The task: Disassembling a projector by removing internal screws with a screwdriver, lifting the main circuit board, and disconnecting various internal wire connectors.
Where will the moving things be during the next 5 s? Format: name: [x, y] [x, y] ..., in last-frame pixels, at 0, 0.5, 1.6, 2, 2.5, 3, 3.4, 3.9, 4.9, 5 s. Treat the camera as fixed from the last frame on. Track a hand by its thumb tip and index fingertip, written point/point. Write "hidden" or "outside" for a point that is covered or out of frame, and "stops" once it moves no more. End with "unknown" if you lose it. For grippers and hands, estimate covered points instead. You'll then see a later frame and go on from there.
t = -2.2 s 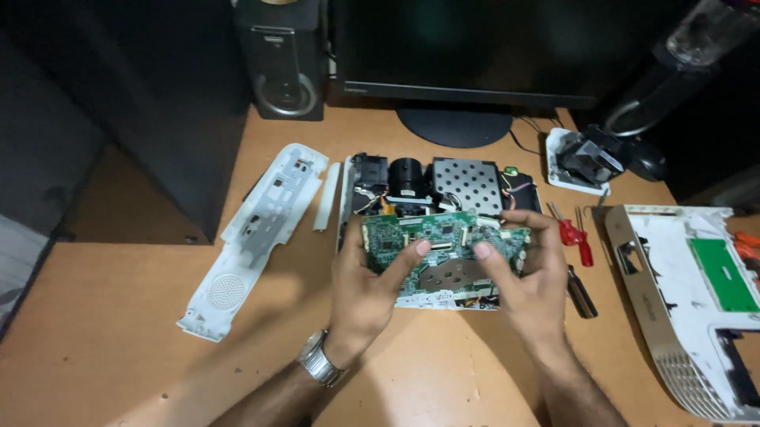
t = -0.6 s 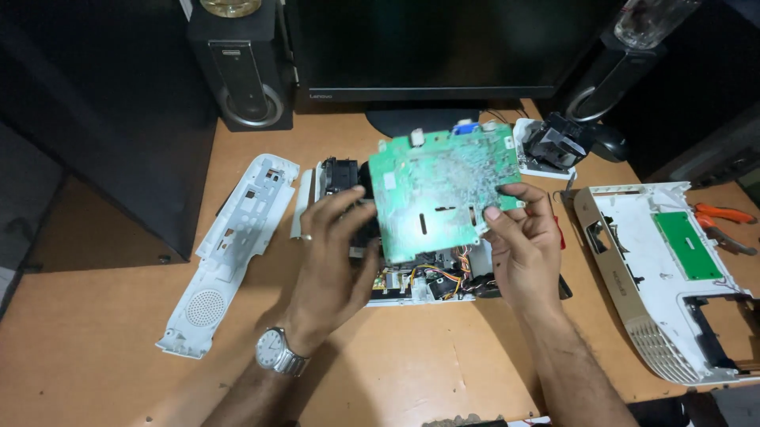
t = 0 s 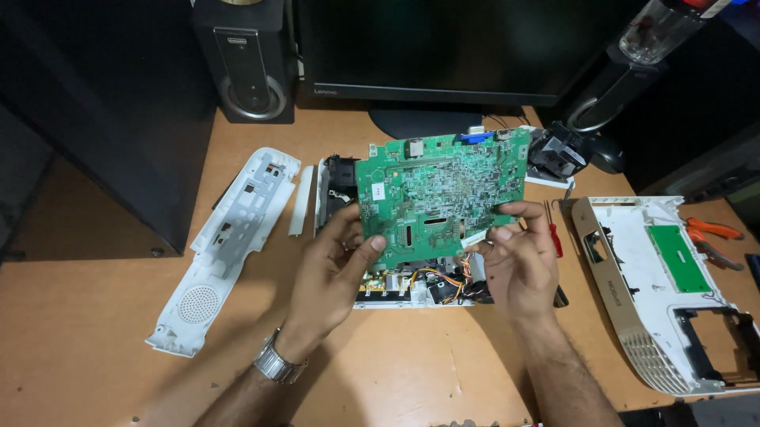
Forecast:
left hand: [373, 241]/[374, 210] [366, 244]/[365, 212] [374, 245]/[356, 207] stops
right hand: [501, 234]/[510, 209] [489, 242]/[506, 210] [491, 242]/[501, 216] [482, 241]/[497, 216] [475, 240]/[492, 216] [472, 244]/[492, 216] [505, 236]/[539, 198] [504, 224]/[512, 204] stops

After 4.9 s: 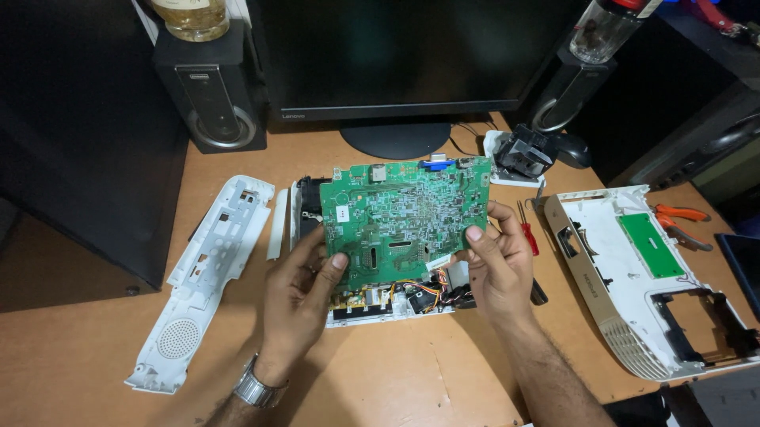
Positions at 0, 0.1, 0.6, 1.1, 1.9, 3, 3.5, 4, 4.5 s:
green main circuit board: [405, 222] [404, 222] [406, 222] [409, 221] [407, 253] [409, 236] [386, 220] [407, 195] [537, 179]
left hand: [339, 261]/[326, 229] [340, 261]/[325, 228] [341, 262]/[330, 229] [343, 257]/[342, 234] [319, 249]/[335, 232] [329, 245]/[321, 211] [312, 240]/[292, 201] [300, 243]/[315, 215] [314, 256]/[322, 226]
right hand: [472, 232]/[478, 209] [472, 232]/[479, 210] [473, 231]/[478, 209] [474, 231]/[482, 208] [455, 237]/[470, 216] [470, 229]/[491, 220] [459, 232]/[456, 211] [471, 224]/[471, 208] [563, 250]/[579, 238]

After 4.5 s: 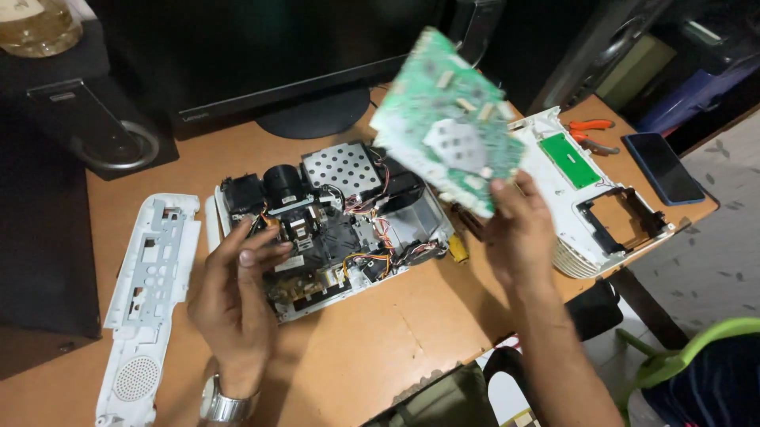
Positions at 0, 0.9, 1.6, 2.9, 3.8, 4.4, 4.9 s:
green main circuit board: [449, 125] [541, 140] [534, 147] [521, 156] stops
bundle of thin red, white and orange wires: [385, 234] [385, 234] [385, 234] [385, 234] [366, 236] [370, 248] [371, 253]
left hand: [247, 256]/[247, 224] [259, 254]/[270, 227] [257, 255]/[270, 228] [288, 252]/[290, 241] [318, 274]/[329, 266] [347, 271]/[359, 243] [363, 275]/[377, 263]
right hand: [489, 186]/[502, 170] [573, 169]/[581, 165] [567, 166]/[561, 166] [446, 221]/[449, 222] [381, 239]/[378, 247] [387, 247]/[378, 252] [381, 249]/[371, 251]

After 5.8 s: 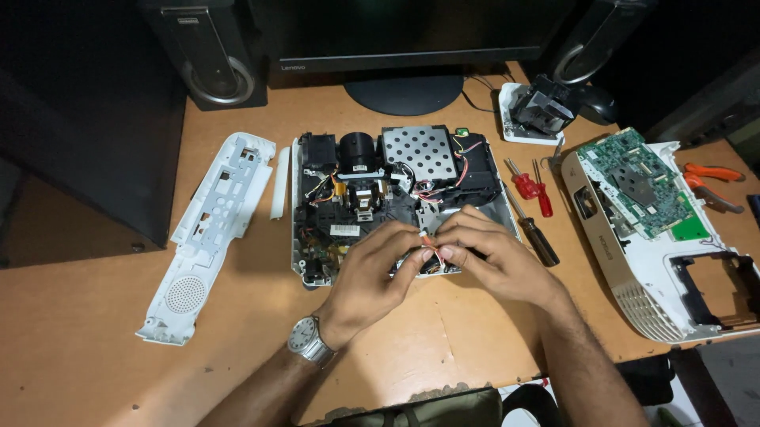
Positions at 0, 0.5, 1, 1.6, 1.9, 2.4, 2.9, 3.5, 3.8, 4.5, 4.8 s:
bundle of thin red, white and orange wires: [432, 247] [433, 250] [432, 250] [437, 236] [440, 244] [456, 232] [470, 233] [461, 226] [462, 224] [456, 230] [449, 230]
yellow and red wire lead: [423, 245] [423, 245] [423, 245] [423, 245] [423, 245] [423, 245] [431, 248] [441, 252] [434, 250] [422, 244] [426, 281]
left hand: [427, 250]/[429, 248] [421, 237]/[423, 250] [410, 237]/[414, 249] [436, 255]/[440, 254] [428, 248]/[445, 238] [424, 253]/[444, 238] [438, 275]/[474, 247] [432, 257]/[440, 241] [431, 266]/[431, 270] [425, 268]/[419, 271] [388, 247]/[421, 262]
right hand: [440, 248]/[427, 253] [435, 272]/[431, 249] [439, 252]/[437, 247] [443, 243]/[433, 221] [443, 258]/[439, 237] [462, 216]/[463, 205] [469, 220]/[445, 199] [455, 243]/[448, 204] [453, 239]/[447, 202] [459, 230]/[452, 194] [445, 248]/[450, 200]

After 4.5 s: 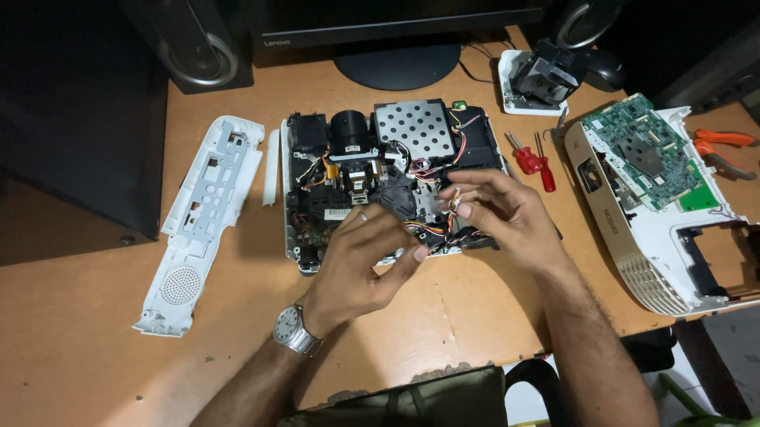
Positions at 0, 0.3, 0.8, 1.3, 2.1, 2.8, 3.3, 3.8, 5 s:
yellow and red wire lead: [420, 227] [425, 265] [421, 298] stops
left hand: [423, 252]/[417, 255] [382, 233]/[419, 246] [418, 220]/[430, 209] [454, 202]/[455, 182] [445, 191]/[476, 175] [461, 201]/[469, 182] [455, 202]/[463, 192] [452, 252]/[471, 240] [429, 238]/[431, 227]
right hand: [458, 211]/[450, 173] [444, 230]/[449, 179] [455, 219]/[445, 188] [454, 227]/[453, 170] [448, 217]/[444, 207] [454, 207]/[446, 206] [451, 215]/[452, 225] [454, 210]/[450, 204] [451, 223]/[447, 212]

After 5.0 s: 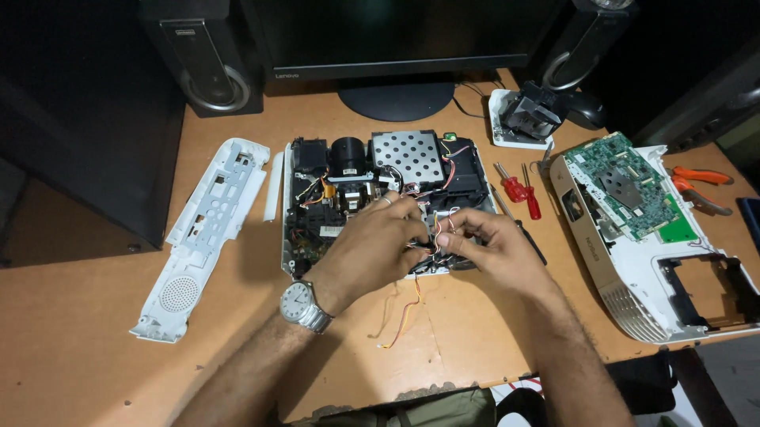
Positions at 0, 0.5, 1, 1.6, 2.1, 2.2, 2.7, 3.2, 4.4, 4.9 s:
right hand: [439, 242]/[435, 232] [442, 240]/[440, 232] [435, 243]/[438, 241] [442, 237]/[446, 245] [440, 236]/[442, 243] [438, 238]/[442, 241] [435, 241]/[448, 249] [439, 249]/[449, 251] [431, 235]/[446, 249] [440, 232]/[452, 246]

